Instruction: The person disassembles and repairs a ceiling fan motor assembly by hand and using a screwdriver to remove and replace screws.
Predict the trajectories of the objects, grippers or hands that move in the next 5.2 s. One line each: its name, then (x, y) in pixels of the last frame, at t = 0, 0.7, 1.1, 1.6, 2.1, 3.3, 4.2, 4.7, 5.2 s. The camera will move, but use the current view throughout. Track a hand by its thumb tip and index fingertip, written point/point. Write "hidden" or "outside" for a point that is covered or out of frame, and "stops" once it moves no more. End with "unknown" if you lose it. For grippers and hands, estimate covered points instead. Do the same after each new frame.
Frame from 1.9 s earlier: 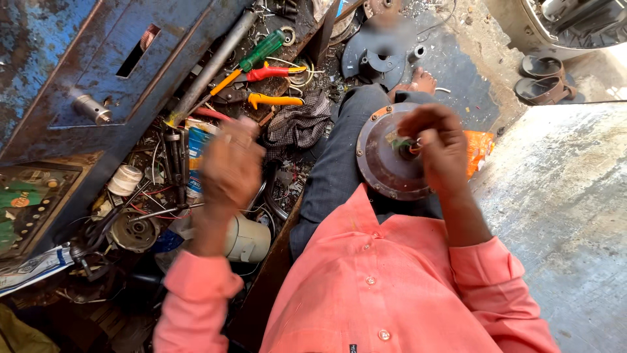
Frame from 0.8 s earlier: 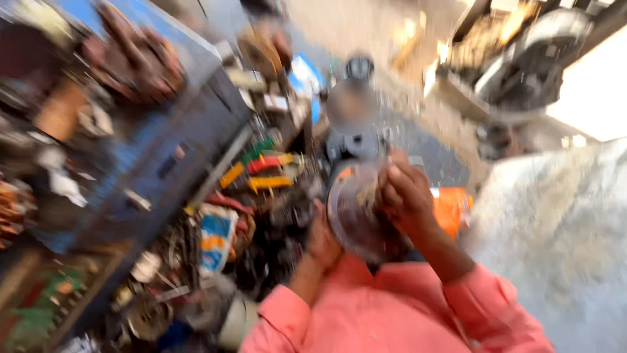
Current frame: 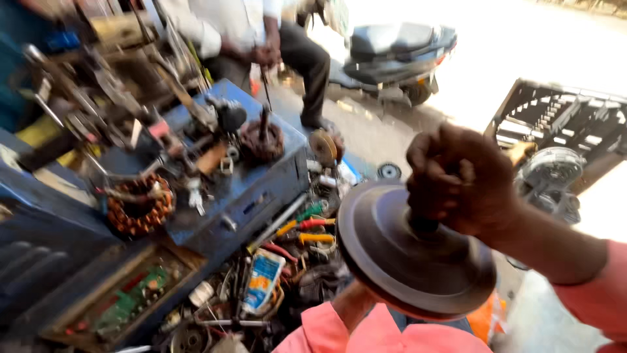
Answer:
round brown ceiling fan motor: (416, 249) (422, 280) (424, 296) (416, 289) (417, 297) (428, 290) (428, 290) (430, 289) (426, 284)
green-handled screwdriver with orange shaft: (299, 219) (299, 219) (299, 219) (299, 219) (307, 231) (465, 220) (455, 225) (461, 214) (460, 218)
left hand: (383, 238)/(407, 232) (368, 254)/(389, 256) (388, 263)/(403, 269) (346, 249)/(350, 244) (296, 240)/(295, 240) (445, 257)/(445, 251) (436, 264)/(436, 254) (445, 292)/(422, 269) (440, 292)/(413, 263)
right hand: (451, 136)/(426, 179) (437, 242)/(432, 255) (422, 281)/(420, 295) (423, 299)/(419, 279) (410, 296)/(419, 257) (462, 220)/(480, 191) (444, 223)/(465, 199) (468, 209)/(467, 231) (485, 207)/(469, 228)

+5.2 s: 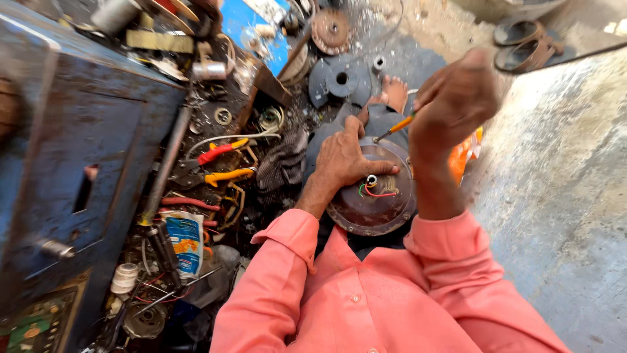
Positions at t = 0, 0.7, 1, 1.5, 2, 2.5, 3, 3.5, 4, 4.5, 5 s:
round brown ceiling fan motor: (372, 186) (387, 205) (380, 209) (376, 184) (412, 239) (412, 239) (398, 197) (393, 173) (399, 224) (398, 200) (398, 200)
green-handled screwdriver with orange shaft: (414, 117) (407, 133) (400, 144) (424, 181) (449, 222) (429, 221) (463, 276) (480, 219) (424, 203) (375, 189) (333, 176)
left hand: (394, 174)/(359, 133) (403, 182)/(362, 139) (390, 179)/(352, 139) (363, 156)/(374, 114) (413, 212)/(407, 207) (403, 208)/(404, 198) (394, 183)/(400, 134) (388, 163)/(387, 123) (378, 195)/(374, 147) (332, 194)/(341, 182) (337, 193)/(335, 189)
right hand: (467, 63)/(433, 104) (416, 85)/(400, 106) (428, 73)/(413, 111) (528, 92)/(490, 128) (505, 230)/(467, 228) (457, 239)/(440, 227) (464, 310)/(463, 272) (457, 221)/(453, 226) (401, 167)/(402, 175) (342, 246)/(348, 221) (329, 198)/(296, 185)

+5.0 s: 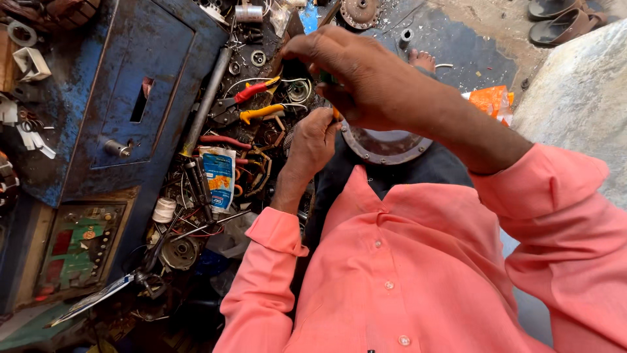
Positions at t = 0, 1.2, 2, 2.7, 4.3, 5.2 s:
round brown ceiling fan motor: (386, 126) (400, 112) (397, 118) (397, 118) (417, 115) (381, 109)
green-handled screwdriver with orange shaft: (327, 82) hidden (354, 90) (328, 78) hidden (203, 112)
left hand: (337, 125)/(336, 121) (409, 67)/(397, 71) (351, 124)/(352, 113) (347, 125)/(351, 119) (385, 32)/(390, 45) (204, 127)/(199, 117)
right hand: (320, 94)/(285, 60) (323, 75)/(331, 94) (347, 34)/(339, 57) (308, 81)/(304, 53) (357, 49)/(361, 81) (393, 106)/(384, 85)

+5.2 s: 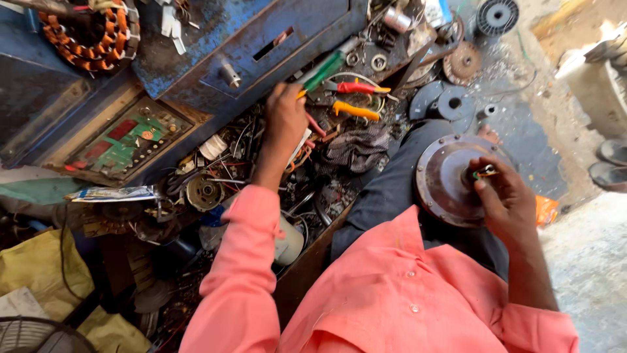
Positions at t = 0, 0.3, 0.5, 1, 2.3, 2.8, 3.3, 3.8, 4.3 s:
round brown ceiling fan motor: (463, 180) (460, 183) (463, 191) (472, 184) (529, 187) (536, 189) (454, 177) (459, 193) (452, 187)
green-handled screwdriver with orange shaft: (308, 86) (330, 71) stops
left hand: (303, 99)/(304, 89) (318, 79)/(321, 70) (329, 93)/(327, 84) (433, 172)/(435, 156) (435, 155)/(468, 189) (394, 133)/(429, 154) (406, 146)/(420, 132) (440, 153)/(434, 140) (219, 95)/(208, 80)
right hand: (479, 185)/(482, 164) (471, 179)/(482, 171) (462, 184)/(500, 172) (477, 176)/(498, 155) outside outside (498, 148)/(471, 160) (488, 155)/(479, 176) (471, 181)/(476, 171)

